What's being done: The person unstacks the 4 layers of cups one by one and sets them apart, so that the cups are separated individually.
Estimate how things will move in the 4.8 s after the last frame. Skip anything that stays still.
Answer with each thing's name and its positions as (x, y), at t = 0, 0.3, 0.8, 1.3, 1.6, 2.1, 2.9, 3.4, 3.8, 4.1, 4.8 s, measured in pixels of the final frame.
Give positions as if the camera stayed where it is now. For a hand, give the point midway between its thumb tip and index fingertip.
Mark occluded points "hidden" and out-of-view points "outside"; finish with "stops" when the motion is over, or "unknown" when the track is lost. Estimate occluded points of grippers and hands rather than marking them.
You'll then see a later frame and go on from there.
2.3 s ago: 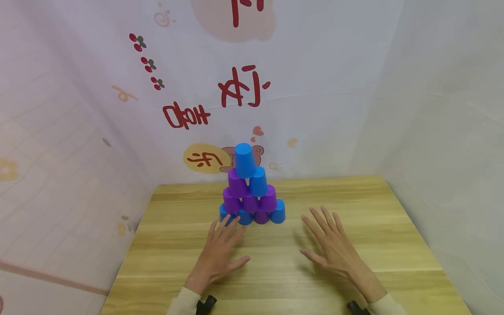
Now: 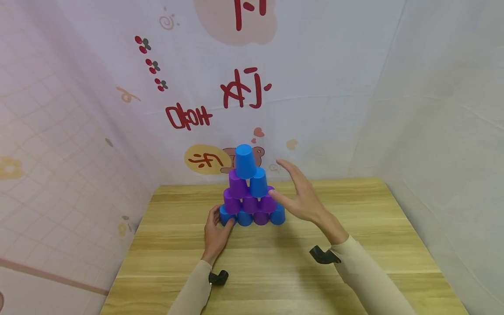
blue plastic cup: (246, 161) (246, 161) (246, 161) (246, 161) (246, 161) (244, 162) (269, 151) (291, 153) (306, 165) (310, 174) (312, 193)
right hand: (273, 176) (264, 167) (253, 156) (245, 153) (244, 154) (243, 156) (271, 145) (295, 147) (310, 160) (314, 169) (315, 189)

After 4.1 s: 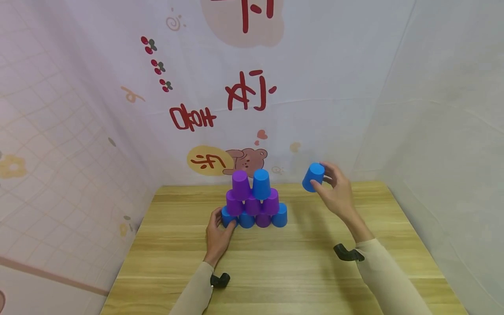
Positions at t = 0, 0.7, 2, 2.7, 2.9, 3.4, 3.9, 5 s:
blue plastic cup: (313, 178) (314, 196) (314, 205) stops
right hand: (318, 173) (318, 192) (317, 202) (316, 199) (317, 199) (319, 193) (309, 182) (268, 178)

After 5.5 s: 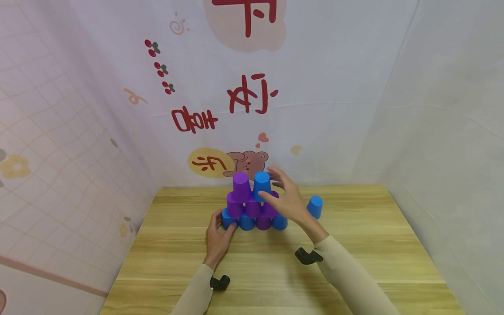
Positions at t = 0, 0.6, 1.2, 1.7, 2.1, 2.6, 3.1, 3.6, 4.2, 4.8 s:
blue plastic cup: (262, 186) (262, 187) (263, 186) (265, 185) (272, 186) (286, 186) (307, 187) (326, 190) (337, 192) (339, 196)
right hand: (263, 181) (262, 183) (263, 182) (267, 181) (274, 182) (289, 183) (311, 184) (332, 186) (342, 188) (344, 192)

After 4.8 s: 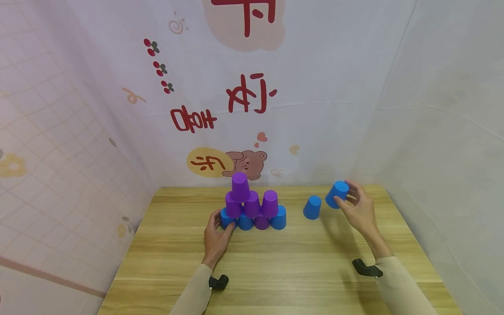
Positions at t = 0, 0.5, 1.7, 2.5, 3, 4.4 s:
blue plastic cup: (337, 194) (334, 200) (330, 209) stops
right hand: (342, 191) (339, 197) (335, 205) (334, 207) (332, 206) (335, 198)

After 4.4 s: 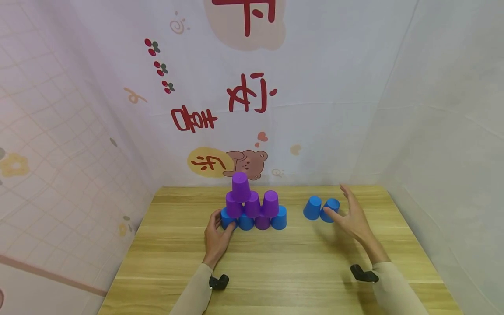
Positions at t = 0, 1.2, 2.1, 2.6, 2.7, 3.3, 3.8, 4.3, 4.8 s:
right hand: (335, 198) (308, 190) (277, 184) (262, 181) (260, 181) (245, 181) (240, 180) stops

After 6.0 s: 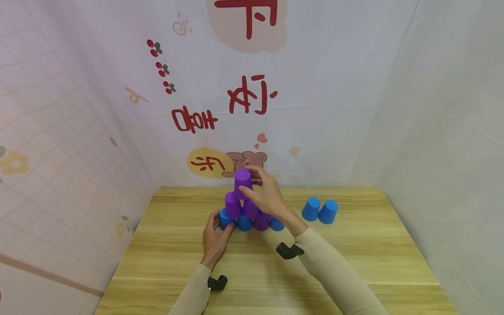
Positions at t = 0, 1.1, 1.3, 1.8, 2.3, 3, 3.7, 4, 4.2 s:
purple plastic cup: (243, 184) (264, 179) (270, 178) (285, 177) (303, 178) (332, 184) (351, 189) (353, 190) (354, 192)
right hand: (242, 179) (264, 174) (271, 173) (287, 171) (306, 173) (336, 179) (357, 183) (359, 186) (360, 188)

